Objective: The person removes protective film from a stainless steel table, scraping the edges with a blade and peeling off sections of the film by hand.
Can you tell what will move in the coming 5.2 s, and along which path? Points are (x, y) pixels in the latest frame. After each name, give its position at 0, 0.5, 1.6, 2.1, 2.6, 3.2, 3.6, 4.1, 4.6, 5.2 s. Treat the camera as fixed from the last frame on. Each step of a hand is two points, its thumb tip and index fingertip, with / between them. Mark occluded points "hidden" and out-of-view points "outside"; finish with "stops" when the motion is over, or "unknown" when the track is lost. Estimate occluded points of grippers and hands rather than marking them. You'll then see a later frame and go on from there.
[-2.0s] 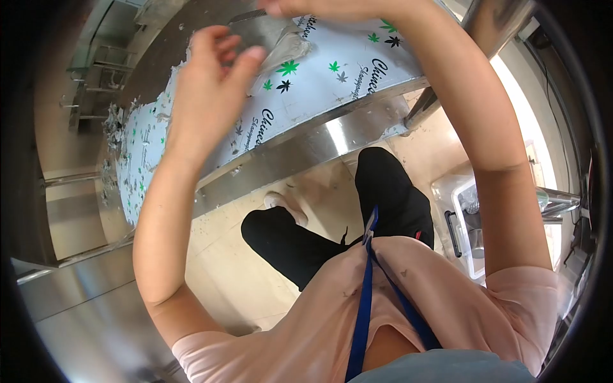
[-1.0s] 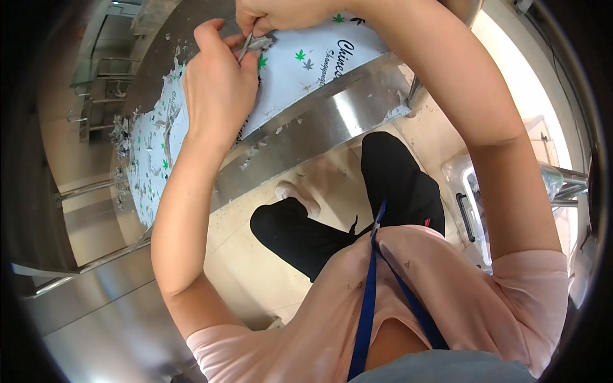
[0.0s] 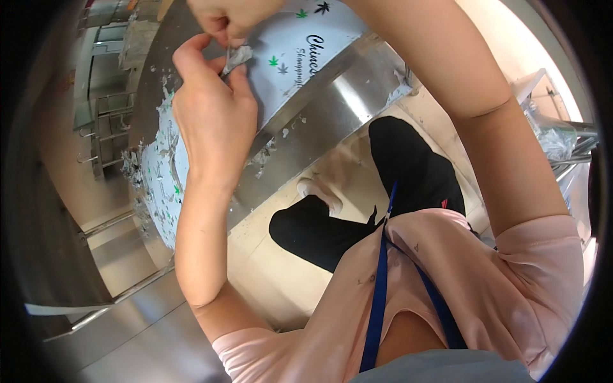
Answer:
thin flat metal blade: (188, 46) (188, 46) (220, 44) (225, 49) (230, 51) (233, 47) (241, 22) (241, 24) (213, 42) hidden
crumpled piece of leaf-printed protective film: (236, 57) (237, 70) stops
left hand: (234, 70)/(202, 44) (242, 137)/(208, 113) (200, 65)/(190, 54) (203, 69)/(194, 61) (210, 72)/(200, 63) (209, 66)/(199, 60) (220, 38)/(206, 33) (226, 43)/(214, 40) (189, 60)/(191, 58) (224, 36)/(207, 30)
right hand: (238, 40)/(234, 39) (240, 19)/(244, 21) (220, 36)/(223, 32) (228, 36)/(231, 33) (234, 34)/(236, 31) (237, 23)/(233, 24) (250, 3)/(246, 1) (251, 8)/(247, 6) (232, 17)/(221, 21) (239, 22)/(228, 26)

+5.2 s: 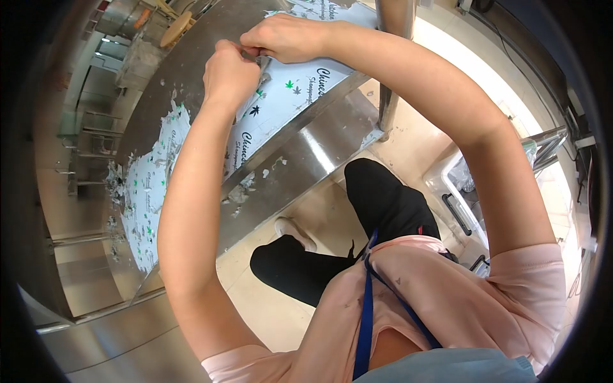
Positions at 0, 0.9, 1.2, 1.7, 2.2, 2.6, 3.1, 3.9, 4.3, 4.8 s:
crumpled piece of leaf-printed protective film: (261, 75) (264, 65) (269, 66) (261, 70) (267, 70) (264, 86) (254, 89) (272, 96) (244, 100) (262, 106)
left hand: (250, 60)/(235, 52) (251, 57)/(237, 46) (256, 58)/(242, 45) (258, 76)/(241, 60) (266, 77)/(249, 63) (238, 104)/(217, 88) (242, 107)/(225, 95) (268, 124)/(265, 122) (228, 105)/(209, 99) (253, 119)/(233, 103)
right hand: (265, 51)/(256, 53) (267, 44)/(248, 41) (263, 44)/(247, 37) (273, 60)/(267, 62) (287, 49)/(281, 52) (281, 40)/(291, 36) (275, 71)/(265, 72) (289, 76)/(284, 76) (263, 104)/(245, 95) (277, 87)/(257, 95)

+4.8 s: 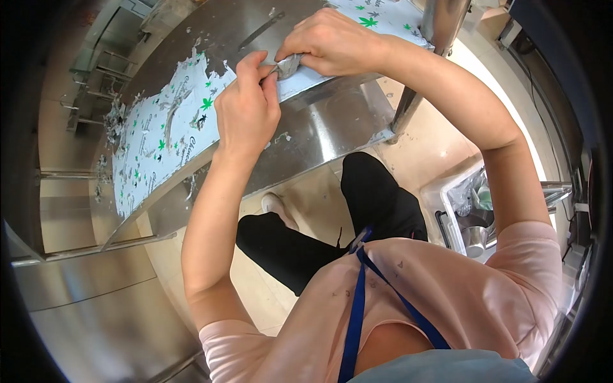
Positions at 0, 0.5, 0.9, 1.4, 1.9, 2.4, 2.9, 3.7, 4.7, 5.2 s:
thin flat metal blade: (262, 31) (262, 31) (262, 31) (262, 31) (262, 31) (262, 31) (262, 31) (262, 31) (283, 32) (267, 35)
crumpled piece of leaf-printed protective film: (287, 66) (290, 37) outside (315, 12) (313, 6) (318, 3) (360, 58) (152, 66) (152, 83) (154, 83)
left hand: (275, 77)/(259, 55) (270, 42)/(255, 24) outside (317, 34)/outside (314, 22)/(289, 0) (325, 21)/(297, 2) (331, 55)/(338, 32) (149, 69)/(157, 60) (146, 88)/(147, 78) (149, 89)/(150, 79)
right hand: (308, 52)/(285, 55) (310, 37)/(293, 29) (305, 10)/outside (338, 6)/(326, 2) (328, 23)/(327, 18) (339, 12)/(337, 13) outside outside (282, 30)/(287, 28) (255, 39)/(261, 34)

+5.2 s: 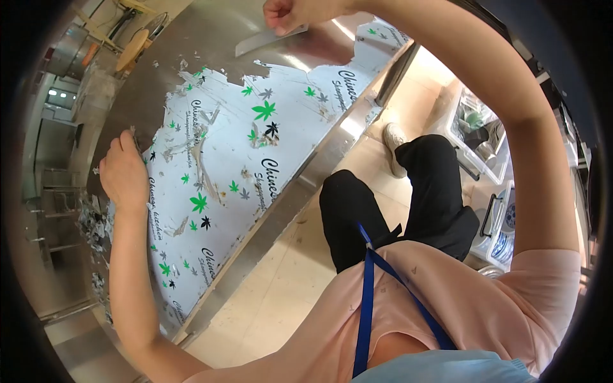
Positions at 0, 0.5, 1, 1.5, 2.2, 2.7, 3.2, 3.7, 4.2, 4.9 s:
thin flat metal blade: (269, 37) (250, 53) (250, 57) (254, 60) (258, 55) (267, 54) (270, 59) (278, 67) (262, 55) (285, 49)
left hand: (129, 148)/(127, 135) (212, 62)/(211, 44) (235, 63)/(225, 47) (239, 71)/(226, 57) (240, 68)/(228, 56) (244, 62)/(237, 51) (247, 70)/(238, 59) (259, 79)/(247, 70) (240, 58)/(234, 46) (262, 54)/(254, 47)
right hand: (280, 32)/(281, 29) (259, 47)/(259, 45) (261, 50)/(260, 49) (264, 55)/(261, 54) (269, 45)/(265, 45) (293, 49)/(304, 54) (298, 49)/(306, 54) (292, 57)/(294, 59) (279, 46)/(277, 47) (306, 41)/(311, 43)

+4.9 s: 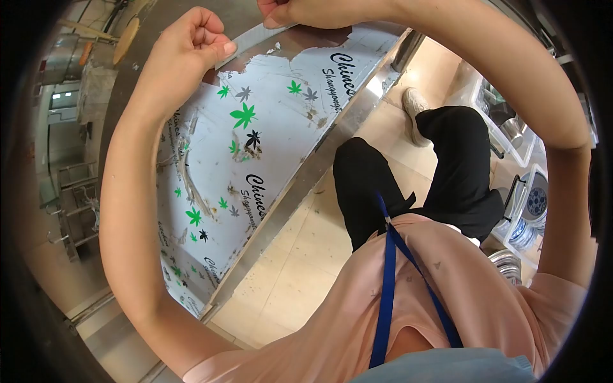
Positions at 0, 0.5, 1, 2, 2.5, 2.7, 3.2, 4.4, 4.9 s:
thin flat metal blade: (250, 39) (270, 56) (286, 36) (315, 30) (363, 22) (359, 22) (356, 25) (346, 27) (347, 37)
left hand: (233, 42)/(223, 36) (250, 63)/(239, 53) (265, 41)/(255, 29) (293, 30)/(286, 17) (334, 14)/outside (329, 12)/outside (332, 21)/(329, 8) (323, 22)/(313, 10) (325, 38)/(313, 26)
right hand: (284, 18)/(292, 19) (313, 38)/(314, 38) (323, 20)/(326, 23) (360, 25)/(356, 18) (402, 30)/(391, 24) (398, 30)/(389, 27) (394, 28)/(385, 25) (385, 27)/(375, 25) (389, 35)/(379, 33)

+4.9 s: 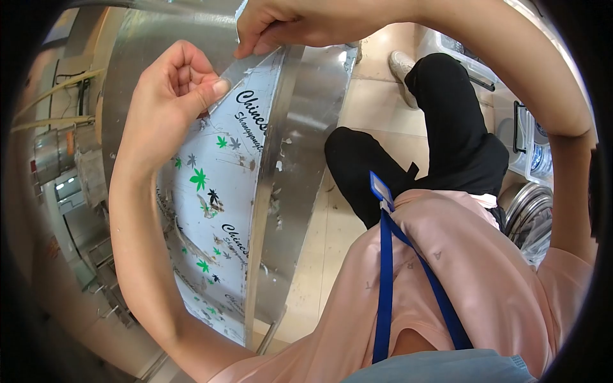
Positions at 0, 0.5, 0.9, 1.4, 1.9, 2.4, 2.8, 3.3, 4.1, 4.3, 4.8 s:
thin flat metal blade: (240, 70) (241, 77) (241, 53) (244, 51) (245, 53) (238, 63) (239, 79) (232, 74) (239, 65) (233, 89) (233, 54)
left hand: (225, 81)/(209, 76) (225, 85)/(210, 76) (222, 58)/(212, 46) (217, 55)/(208, 43) (220, 58)/(211, 42) (221, 64)/(211, 48) (223, 83)/(213, 68) (216, 72)/(205, 57) (225, 62)/(213, 43) (220, 82)/(212, 65) (215, 50)/(204, 33)
right hand: (275, 44)/(268, 46) (279, 50)/(270, 51) (280, 37)/(279, 40) (271, 36)/(266, 38) (270, 38)/(267, 39) (276, 54)/(276, 62) (277, 67)/(277, 72) (272, 65)/(266, 67) (273, 70)/(276, 71) (263, 103)/(262, 100) (259, 55)/(279, 54)

